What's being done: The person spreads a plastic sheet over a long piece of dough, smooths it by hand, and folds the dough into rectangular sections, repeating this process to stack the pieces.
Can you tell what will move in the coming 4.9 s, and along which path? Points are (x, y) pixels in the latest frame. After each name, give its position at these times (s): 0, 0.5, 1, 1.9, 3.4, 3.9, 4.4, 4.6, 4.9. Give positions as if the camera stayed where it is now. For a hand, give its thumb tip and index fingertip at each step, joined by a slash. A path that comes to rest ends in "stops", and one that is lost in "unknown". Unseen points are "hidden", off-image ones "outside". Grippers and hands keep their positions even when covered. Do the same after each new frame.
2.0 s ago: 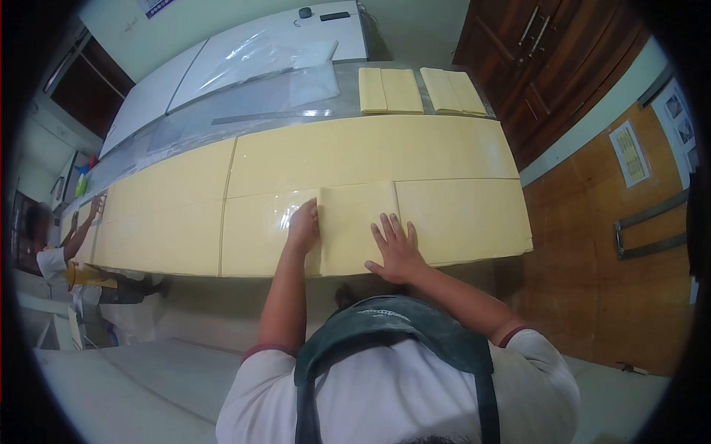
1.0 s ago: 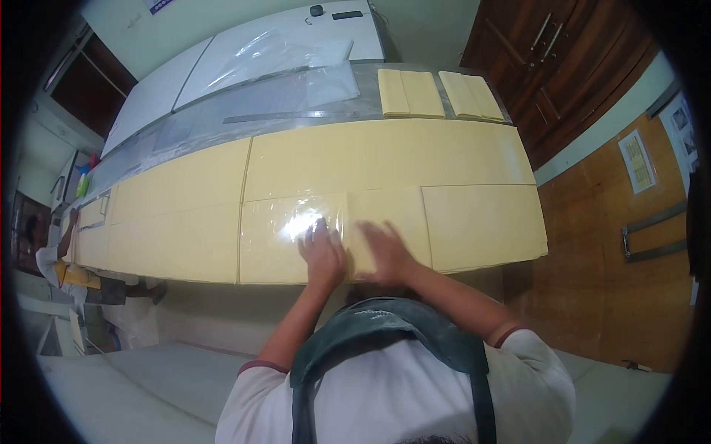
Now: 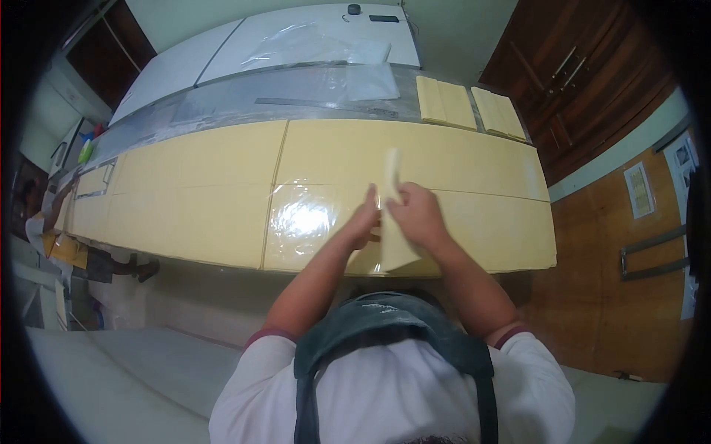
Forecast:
yellow dough sheet: (396, 222) (347, 228) (342, 229) (339, 229) (345, 227) (347, 226) (486, 169) (509, 128) (496, 114)
left hand: (383, 187)/(388, 197) (309, 198)/(324, 200) (334, 184)/(331, 180) (277, 186)/(266, 174) (327, 222)/(306, 198) (327, 214)/(324, 221) (473, 150)/(466, 152) (499, 109)/(493, 112) (491, 100)/(482, 103)
right hand: (387, 199)/(396, 188) (351, 264)/(360, 223) unknown

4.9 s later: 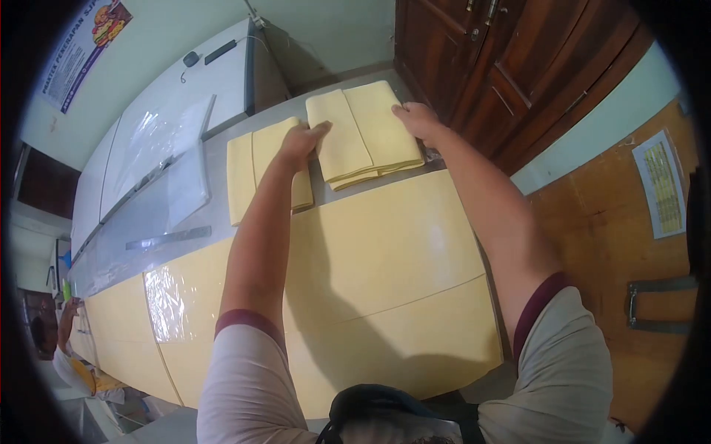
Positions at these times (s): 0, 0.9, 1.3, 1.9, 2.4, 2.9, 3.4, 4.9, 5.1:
yellow dough sheet: (333, 255) (333, 255) (323, 254) (326, 248) (334, 244) (337, 245) (335, 247) (275, 262) (277, 261)
left hand: (332, 122)/(327, 131) (331, 132)/(317, 114) (308, 273)/(294, 253) (269, 265)/(279, 253) (255, 250)/(291, 248) (277, 257)/(272, 246) unknown
right hand: (390, 106)/(394, 115) (447, 219)/(470, 193) (443, 225)/(472, 194) (457, 226)/(463, 230) (275, 306)/(303, 265) (316, 303)/(330, 251) (317, 279)/(339, 232) (242, 317)/(241, 279) (243, 321)/(239, 281)

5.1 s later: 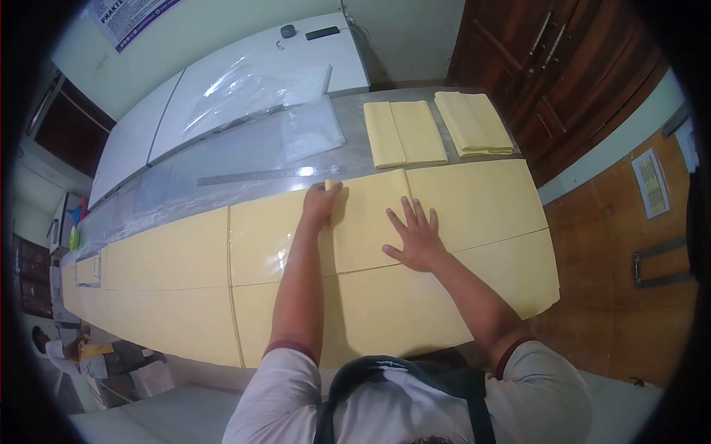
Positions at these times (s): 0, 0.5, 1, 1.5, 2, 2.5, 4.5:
yellow dough sheet: (372, 220) (372, 219) (353, 216) (295, 233) stops
left hand: (336, 185)/(336, 184) (371, 229)/(335, 207) (341, 195)/(326, 189) (261, 210)/(287, 209) (265, 191)/(263, 189) (245, 207)/(243, 203) (246, 223)/(253, 214)
right hand: (387, 245)/(391, 207) (412, 193)/(417, 191) (342, 183)/(352, 179) (301, 259)/(308, 221) (302, 261)/(308, 221) (297, 235)/(305, 197) (308, 221)/(326, 191)

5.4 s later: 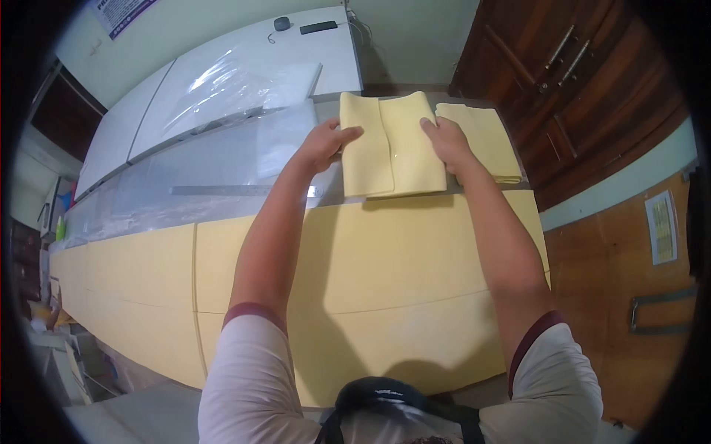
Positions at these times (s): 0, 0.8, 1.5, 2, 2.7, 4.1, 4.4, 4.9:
clear plastic sheet: hidden (194, 171) (200, 161) (279, 347) (490, 418) (325, 356) stops
left hand: (361, 128)/(359, 124) (242, 157)/(228, 152) (216, 140)/(210, 143) (312, 378)/(224, 336) (342, 417)/(325, 405) (207, 380)/(217, 379) stops
right hand: (419, 119)/(423, 128) (480, 230)/(482, 218) (452, 300)/(456, 285) (353, 334)/(339, 320) (670, 315)/(671, 306) unknown

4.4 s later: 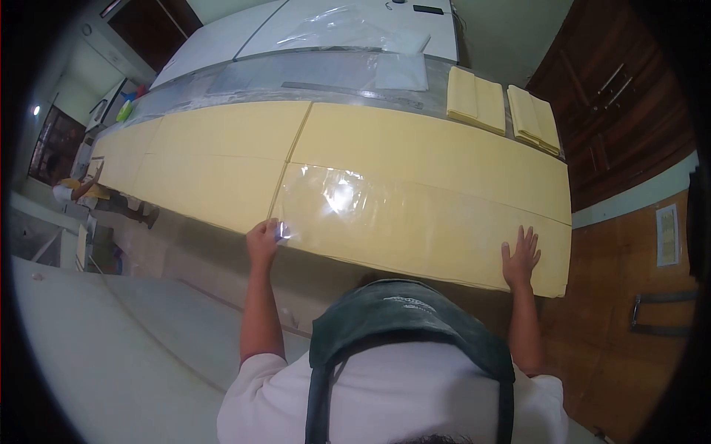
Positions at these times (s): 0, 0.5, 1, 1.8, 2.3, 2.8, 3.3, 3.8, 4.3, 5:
clear plastic sheet: (391, 224) (391, 223) (390, 224) (432, 223) (435, 220) (412, 228) (427, 231) stops
clear plastic sheet: hidden hidden hidden hidden hidden hidden hidden hidden (504, 232) (572, 238)
left hand: (273, 215)/(278, 224) (274, 212)/(279, 219) (275, 214)/(279, 220) (374, 205)/(363, 214) (364, 193)/(361, 214) (287, 204)/(278, 214) (333, 213)/(317, 184) (331, 214)/(314, 184) (332, 208)/(314, 179) (450, 172)/(465, 136)

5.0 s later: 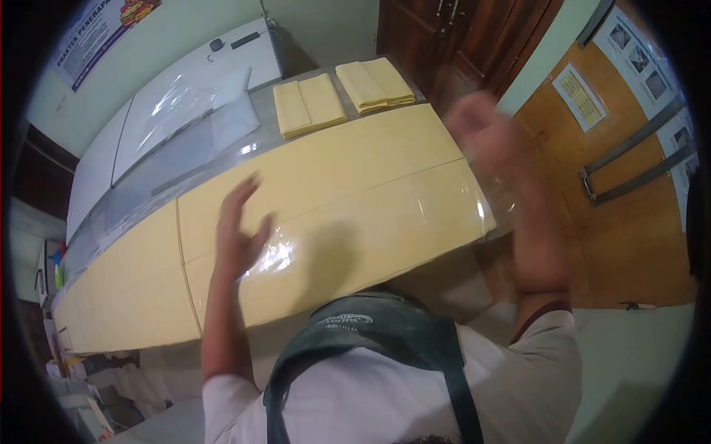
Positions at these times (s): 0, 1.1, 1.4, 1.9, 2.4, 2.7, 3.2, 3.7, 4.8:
yellow dough sheet: (342, 242) (342, 242) (342, 242) (342, 242) (342, 242) (342, 242) (342, 242) (342, 242) (358, 243)
clear plastic sheet: (439, 189) (346, 164) (308, 178) (296, 185) (303, 182) (300, 183) (310, 177) (320, 171) (320, 171)
left hand: (268, 217)/(255, 181) (142, 160)/(150, 160) (175, 219)/(180, 225) (184, 218)/(178, 221) (227, 210)/(209, 192) (225, 216)/(204, 196) unknown
right hand: (455, 119)/(458, 114) (508, 140)/(506, 141) (433, 121)/(434, 125) (402, 123)/(411, 122) (375, 141)/(383, 116) (377, 147)/(386, 121) unknown

